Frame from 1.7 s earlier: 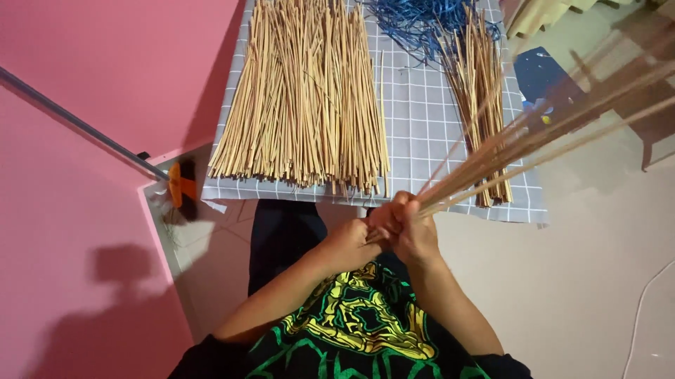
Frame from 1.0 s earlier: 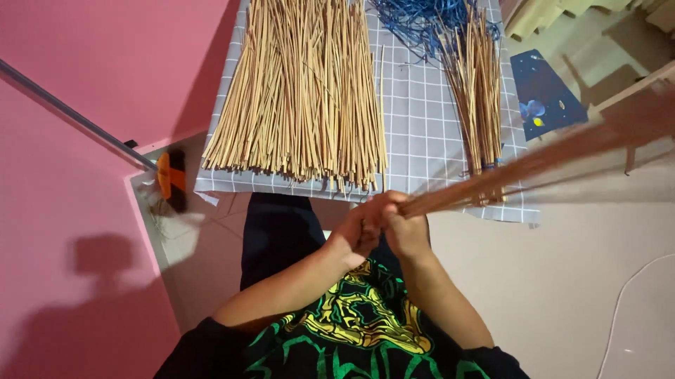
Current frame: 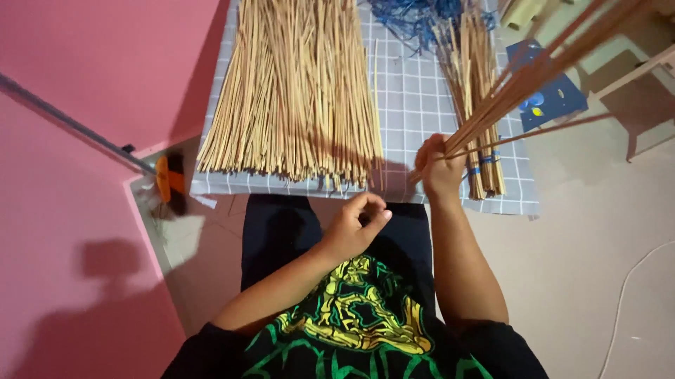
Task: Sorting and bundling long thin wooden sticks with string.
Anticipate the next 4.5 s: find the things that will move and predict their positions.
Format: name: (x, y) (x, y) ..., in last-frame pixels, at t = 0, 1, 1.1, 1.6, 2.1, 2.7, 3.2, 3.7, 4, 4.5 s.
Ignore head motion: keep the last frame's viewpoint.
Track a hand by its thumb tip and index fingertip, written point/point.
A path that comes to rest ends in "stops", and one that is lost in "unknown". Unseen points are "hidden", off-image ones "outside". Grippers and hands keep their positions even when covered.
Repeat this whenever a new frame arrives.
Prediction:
bundle of thin wooden sticks: (512, 95) (401, 89) (414, 92) (451, 97) (371, 104) (282, 166) (296, 151) (337, 121) (326, 121) (327, 120)
left hand: (392, 215)/(385, 207) (370, 217)/(365, 228) (371, 217)/(373, 228) (377, 229)/(381, 233) (378, 220)/(374, 183) (371, 182)/(363, 176) (371, 166)/(358, 180) (346, 126)/(325, 145) (336, 127)/(315, 145) (339, 122)/(320, 145)
right hand: (439, 130)/(420, 166) (372, 190)/(349, 182) (374, 196)/(358, 204) (380, 203)/(365, 210) (378, 203)/(376, 211) (390, 190)/(397, 193) (386, 163)/(383, 166) (424, 53)/(423, 54) (420, 49)/(419, 46) outside

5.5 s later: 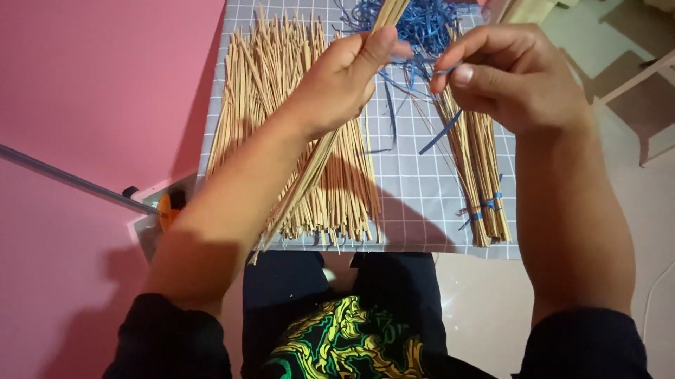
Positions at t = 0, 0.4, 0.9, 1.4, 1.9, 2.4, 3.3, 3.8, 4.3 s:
bundle of thin wooden sticks: (329, 132) (296, 95) (291, 83) (300, 151) (324, 245) (331, 245) (249, 284) (262, 286) (253, 295)
blue plastic string: (388, 89) (329, 105) (323, 97) (387, 157) (353, 225) (348, 251) (362, 280) (343, 246) (355, 268)
blue plastic string: (447, 124) (477, 103) hidden hidden hidden hidden hidden hidden hidden
left hand: (383, 37)/(403, 62) (333, 60)/(320, 101) (319, 40)/(304, 90) (332, 128)/(326, 162) (361, 233)/(344, 256) (354, 241)/(362, 218) (370, 293)/(351, 297) (338, 257)/(338, 247) (342, 272)/(340, 272)
right hand: (459, 75)/(443, 68) (470, 49)/(465, 44) (410, 55)/(394, 38) (403, 153)/(390, 150) (366, 222)/(353, 219) (363, 236)/(359, 246) (382, 269)/(391, 272) (351, 247)/(348, 249) (367, 274)/(372, 274)

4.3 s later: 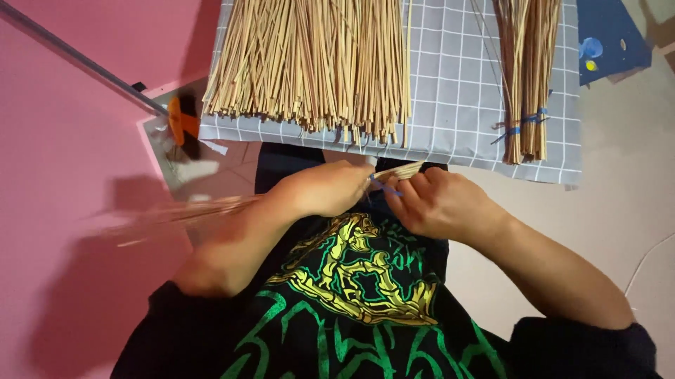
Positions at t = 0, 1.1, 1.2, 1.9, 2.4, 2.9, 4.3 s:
bundle of thin wooden sticks: (269, 200) (324, 235) (324, 239) (341, 214) (304, 67) (370, 51) (380, 57)
blue plastic string: (380, 183) (359, 187) (361, 194) (364, 205) (385, 147) (392, 123) (392, 100)
left hand: (364, 188)/(360, 190) (368, 187)/(366, 206) (366, 193)/(366, 212) (364, 201)/(366, 204) (388, 112)/(381, 113) (395, 120)/(398, 104) (391, 102)/(392, 69)
right hand: (396, 186)/(401, 187) (372, 195)/(374, 194) (369, 202)/(373, 201) (368, 201)/(375, 201) (392, 132)/(394, 140) (405, 123)/(397, 134) (393, 116)/(404, 101)

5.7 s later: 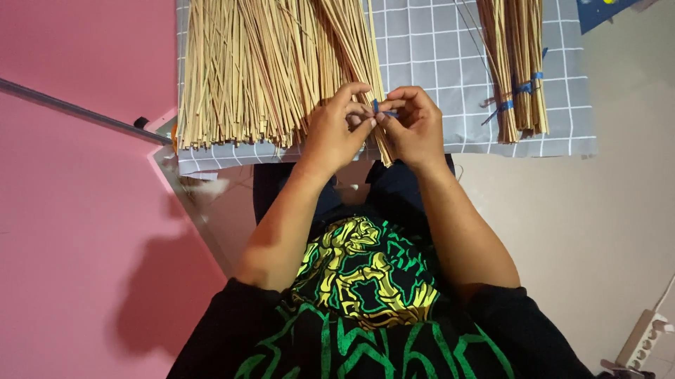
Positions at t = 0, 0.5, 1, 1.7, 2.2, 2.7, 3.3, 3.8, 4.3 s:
blue plastic string: (377, 108) (379, 112) (381, 112) (382, 113) (380, 120) (379, 118) (383, 119) (375, 124) (370, 114)
left hand: (371, 125)/(371, 89) (369, 124)/(369, 106) (374, 126)/(367, 113) (370, 124)/(384, 106) (365, 128)/(380, 131) (370, 130)/(373, 121) (367, 123)/(374, 118) (364, 133)/(364, 126) (350, 115)/(351, 114)
right hand: (375, 116)/(389, 95) (377, 121)/(389, 99) (378, 120)/(391, 100) (377, 121)/(392, 99) (379, 118)/(394, 99) (376, 120)/(392, 101) (373, 124)/(387, 106) (370, 126)/(385, 107) (382, 124)/(402, 114)

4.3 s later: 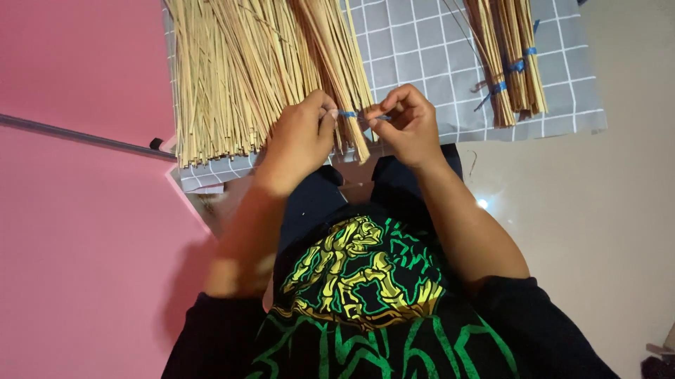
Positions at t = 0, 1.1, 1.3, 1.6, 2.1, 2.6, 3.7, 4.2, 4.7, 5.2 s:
bundle of thin wooden sticks: (335, 58) (341, 57) (342, 53) (352, 52) (452, 12) outside outside stops
blue plastic string: (352, 114) (365, 120) (372, 113) (379, 114) (489, 103) (510, 70) (501, 67) stops
left hand: (332, 117)/(333, 116) (307, 131)/(312, 127) (306, 170)/(306, 170) (308, 182)/(307, 186) (317, 184)/(316, 182) (316, 183)/(316, 181) (302, 169)/(303, 165) (299, 204)/(306, 195) (263, 53)/(250, 69) (273, 54)/(260, 72)
right hand: (368, 122)/(386, 109) (383, 110)/(394, 103) (399, 122)/(405, 121) (376, 151)/(395, 119) (500, 138)/(506, 105) (499, 105)/(522, 78) (460, 131)/(485, 93) (375, 74)/(371, 40) (369, 67)/(373, 38) (370, 63)/(372, 38)

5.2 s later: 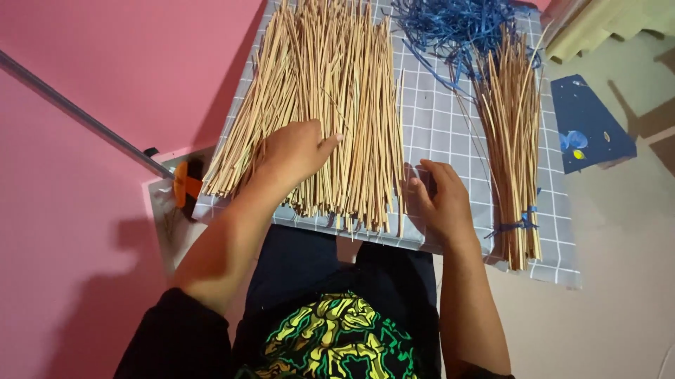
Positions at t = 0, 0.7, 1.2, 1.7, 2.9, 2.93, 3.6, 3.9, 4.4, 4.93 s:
bundle of thin wooden sticks: hidden hidden hidden (510, 159) (474, 169) (474, 169) (465, 161) (470, 170) (462, 173) (476, 179)
left hand: (336, 143)/(314, 150) (331, 152)/(312, 141) (315, 140)/(312, 135) (342, 235)/(332, 236) (347, 249)/(338, 251) (348, 250)/(338, 252) (351, 254)/(341, 253) (352, 254)/(343, 254) (356, 258)/(348, 257) (357, 257)/(349, 256)
right hand: (414, 182)/(420, 162) (414, 180)/(420, 163) (414, 178)/(417, 160) (500, 186)/(518, 195) (466, 202)/(494, 196) (459, 201)/(493, 196) (464, 205)/(479, 200) (464, 211)/(479, 213) (456, 222)/(472, 214) (460, 224)/(461, 201)

